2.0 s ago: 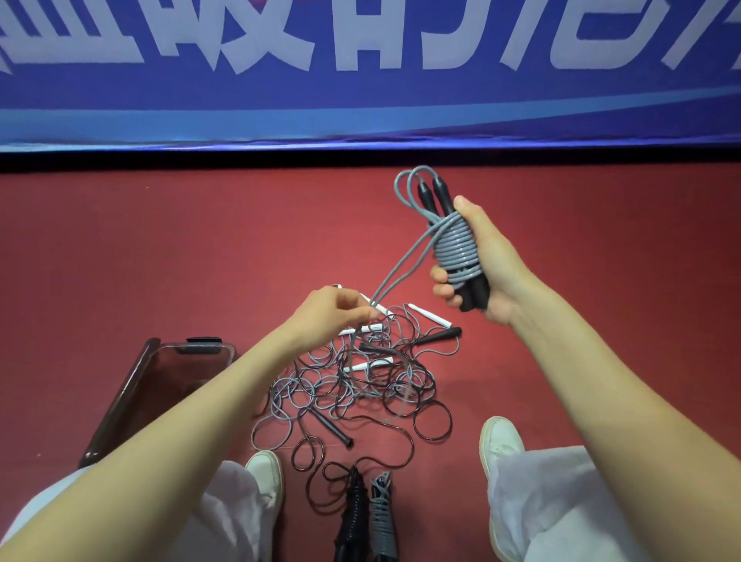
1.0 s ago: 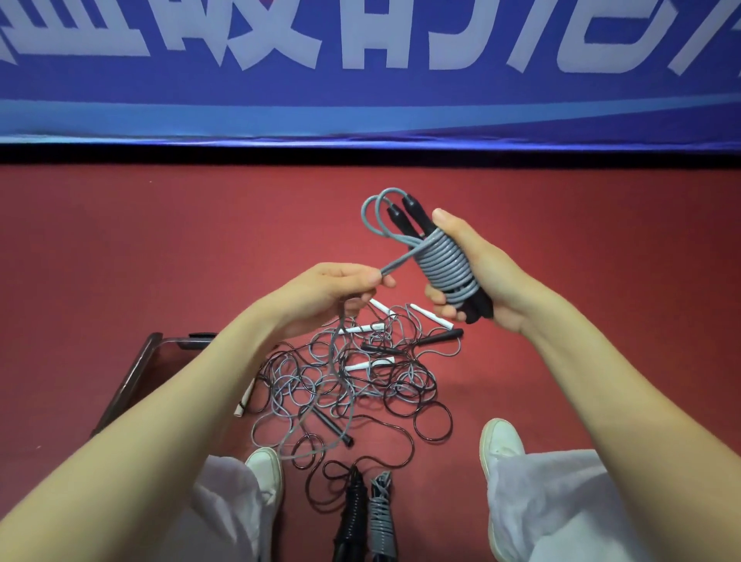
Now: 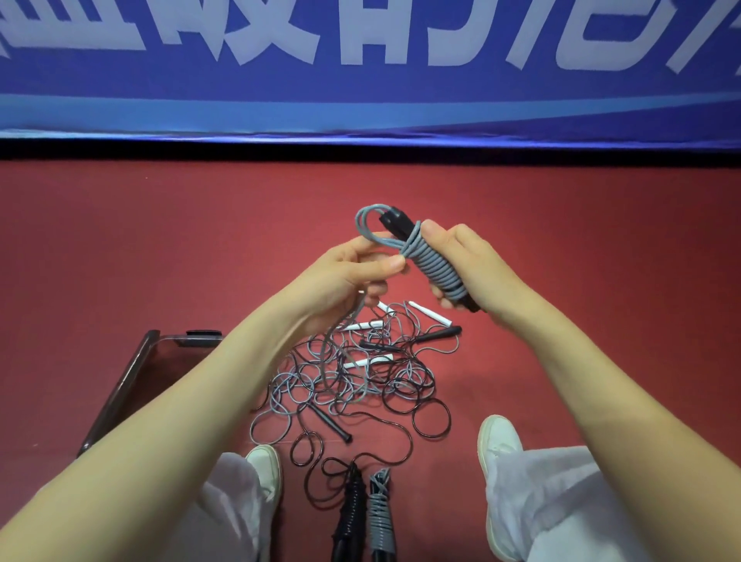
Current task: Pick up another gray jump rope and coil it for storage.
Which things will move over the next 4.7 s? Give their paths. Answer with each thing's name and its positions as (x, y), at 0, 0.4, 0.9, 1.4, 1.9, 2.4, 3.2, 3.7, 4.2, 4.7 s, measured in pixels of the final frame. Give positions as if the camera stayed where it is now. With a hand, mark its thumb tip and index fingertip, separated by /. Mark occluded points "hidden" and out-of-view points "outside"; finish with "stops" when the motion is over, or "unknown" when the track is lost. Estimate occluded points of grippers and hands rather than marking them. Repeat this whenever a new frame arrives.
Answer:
gray jump rope with black handles: (432, 262) (434, 282) (455, 284) (439, 261) (434, 272) (431, 282) (434, 303) (443, 279) (439, 298) (436, 296)
left hand: (403, 266)/(408, 251) (409, 277)/(412, 262) (387, 278)/(386, 279) (401, 261)/(410, 261) (402, 262)/(411, 250) (405, 258)/(412, 262) (418, 293)/(419, 300) (401, 265)/(401, 259) (411, 269)/(403, 251) (408, 271)/(409, 248)
right hand: (419, 220)/(428, 250) (412, 239)/(416, 293) (439, 243)/(430, 300) (414, 260)/(459, 262) (421, 238)/(423, 267) (412, 229)/(415, 297) (401, 303)/(450, 311) (413, 244)/(443, 280) (427, 239)/(417, 318) (408, 238)/(411, 301)

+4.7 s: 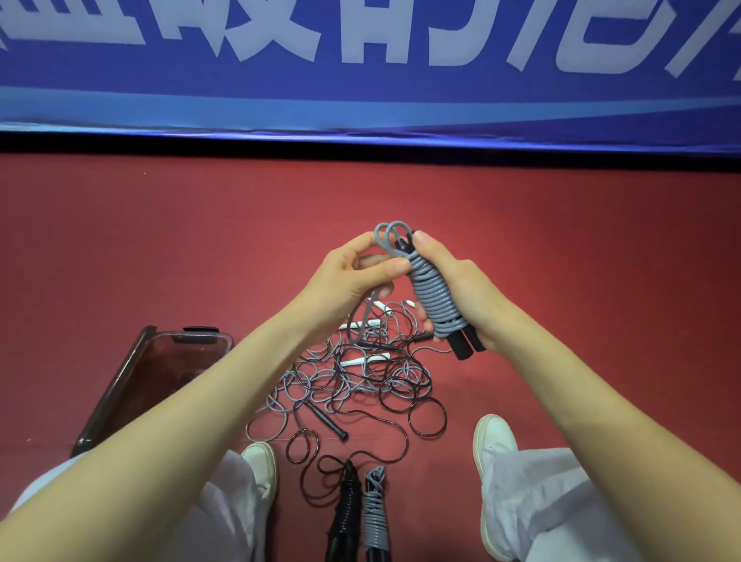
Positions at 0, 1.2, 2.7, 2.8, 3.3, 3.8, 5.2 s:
gray jump rope with black handles: (434, 294) (430, 328) (372, 269) (371, 272) (381, 284) (387, 285) (396, 298)
left hand: (407, 269)/(408, 247) (396, 280)/(407, 277) (394, 242)/(379, 213) (390, 243)/(377, 211) (400, 267)/(389, 243) (417, 275)/(400, 239) (422, 288)/(427, 253)
right hand: (407, 236)/(409, 299) (386, 303)/(377, 281) (451, 216)/(450, 225) (455, 220)/(453, 228) (423, 231)/(423, 220) (422, 239)/(426, 220) (425, 232)/(423, 231)

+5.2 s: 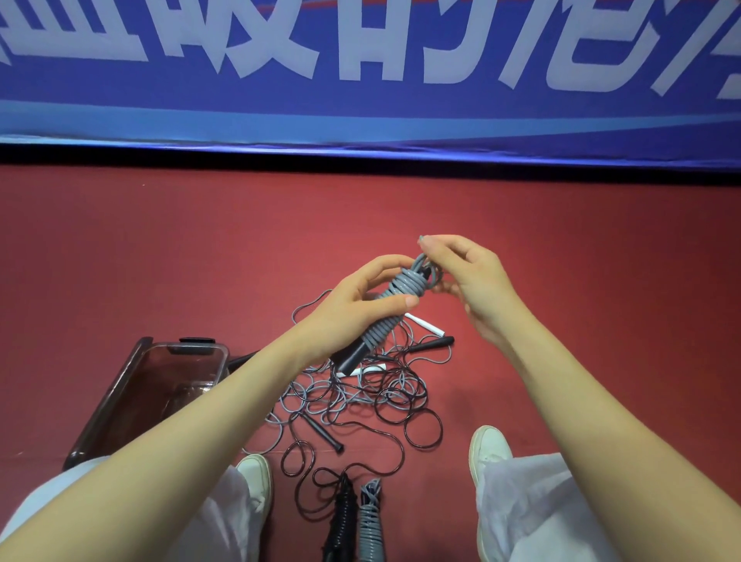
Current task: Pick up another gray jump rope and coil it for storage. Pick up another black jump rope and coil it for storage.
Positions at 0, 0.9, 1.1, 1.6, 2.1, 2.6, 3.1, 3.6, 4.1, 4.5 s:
gray jump rope with black handles: (389, 311) (394, 334) (395, 343) (405, 321) (426, 345) (413, 327) (397, 419) (394, 529) (395, 520) (393, 529)
left hand: (414, 301)/(419, 267) (417, 331)/(417, 309) (419, 339)/(414, 315) (400, 320)/(398, 282) (402, 304)/(410, 289) (407, 294)/(393, 288) (391, 391)/(392, 392) (383, 511)/(380, 505) (364, 531)/(367, 508) (363, 525)/(368, 511)
right hand: (417, 246)/(415, 246) (458, 256)/(467, 257) (463, 260)/(469, 263) (402, 305)/(395, 275) (407, 330)/(410, 298) (405, 309)/(403, 282) (393, 399)/(388, 389) (384, 516)/(393, 508) (385, 510)/(409, 496) (388, 505)/(400, 503)

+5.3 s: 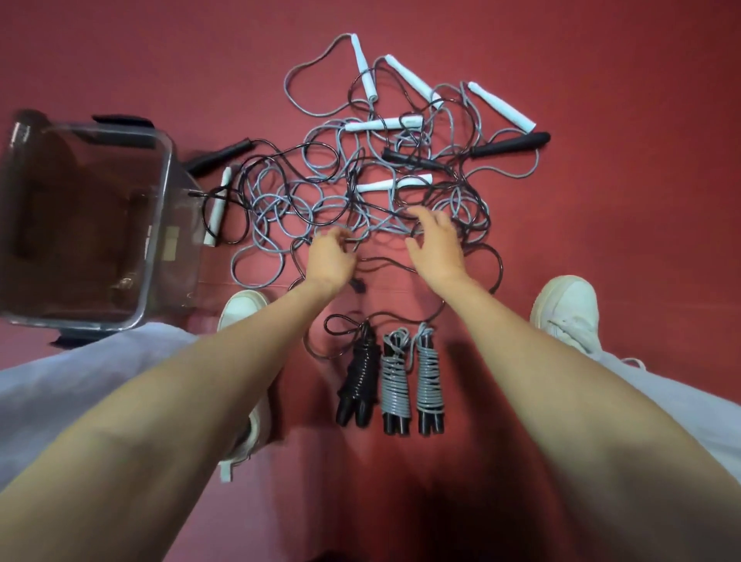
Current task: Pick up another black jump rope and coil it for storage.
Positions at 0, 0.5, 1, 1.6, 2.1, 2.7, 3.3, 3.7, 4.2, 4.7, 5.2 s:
black jump rope: (373, 214) (352, 217) (369, 212) (386, 214) (436, 215) (400, 237) (401, 230) (397, 264) (399, 245) (408, 252) (436, 260)
left hand: (350, 256)/(350, 237) (319, 250)/(307, 237) (348, 193)/(349, 194) (374, 225)/(374, 234) (416, 163)/(417, 179) (304, 256)/(309, 241) (311, 241)/(310, 244) (386, 234)/(396, 241) (317, 259)/(314, 263) (362, 283)/(351, 289) (442, 252)/(453, 233)
right hand: (413, 240)/(410, 211) (387, 225)/(387, 224) (396, 220)/(392, 177) (424, 189)/(401, 188) (483, 155)/(474, 184) (528, 192)/(518, 190) (518, 205)/(507, 170) (409, 250)/(402, 220) (495, 249)/(499, 179) (541, 179)/(522, 187) (471, 252)/(481, 200)

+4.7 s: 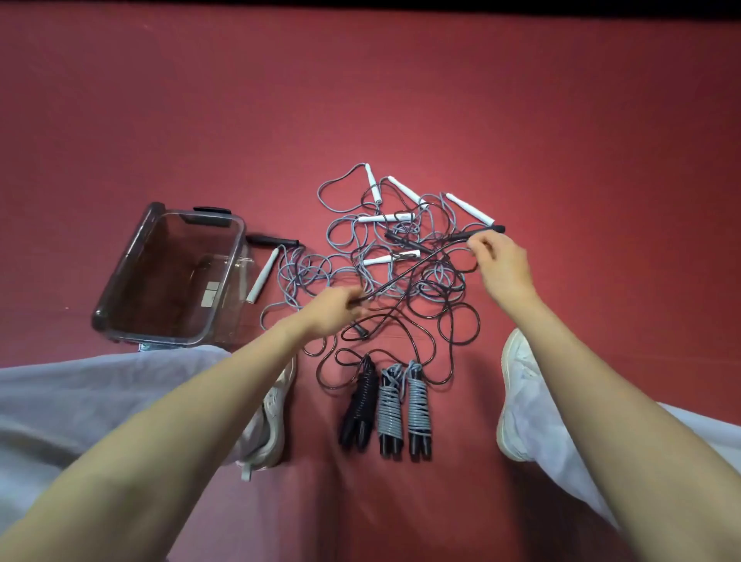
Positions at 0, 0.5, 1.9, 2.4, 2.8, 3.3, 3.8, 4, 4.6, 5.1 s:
black jump rope: (396, 287) (413, 290) (383, 270) (395, 286) (413, 296) (419, 283) (408, 268) (405, 281) (363, 294) (356, 300)
left hand: (366, 310)/(357, 314) (415, 281)/(423, 273) (318, 231)/(315, 230) (385, 284)/(378, 280) (408, 273)/(396, 280) (406, 279)/(395, 278) (404, 223)/(392, 223) (417, 256)/(407, 256) (343, 255)/(336, 258) (326, 266)/(310, 262)
right hand: (474, 242)/(465, 248) (434, 283)/(439, 253) (414, 247)/(414, 255) (424, 250)/(419, 256) (451, 289)/(444, 282) (453, 260)/(449, 264) (449, 218)/(434, 228) (429, 224)/(415, 242) (412, 324)/(413, 327) (402, 316)/(398, 316)

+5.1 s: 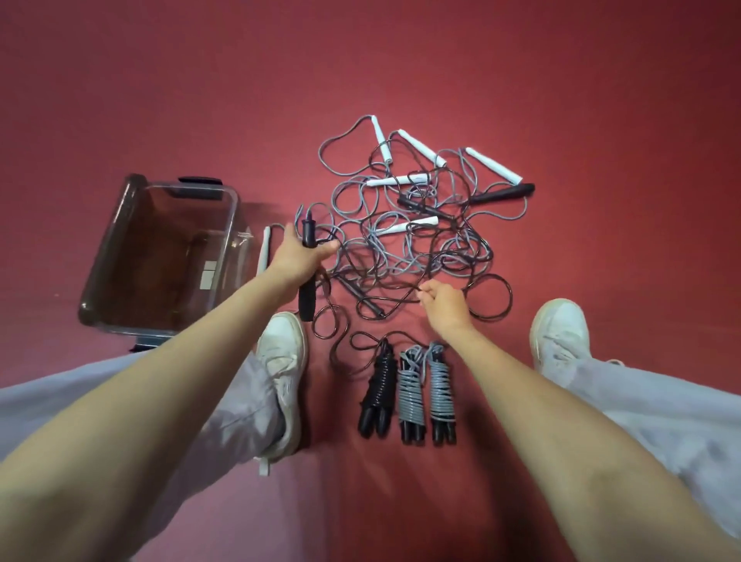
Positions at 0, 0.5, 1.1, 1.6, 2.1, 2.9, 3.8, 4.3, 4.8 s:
black jump rope: (370, 280) (400, 259) (427, 266) (426, 274) (414, 276) (418, 291) (432, 281) (427, 291) (419, 294)
left hand: (335, 244)/(316, 239) (383, 197)/(373, 201) (436, 186)/(423, 205) (430, 215)/(428, 221) (365, 240)/(362, 237) (358, 242)/(355, 242) (409, 241)/(411, 218) (433, 248)/(427, 263) (409, 250)/(410, 256)
right hand: (422, 295)/(417, 295) (438, 234)/(440, 234) (454, 205)/(452, 208) (458, 212)/(448, 216) (499, 252)/(490, 262) (522, 222)/(515, 227) (466, 231)/(462, 234) (450, 265)/(450, 266) (482, 325)/(477, 303)

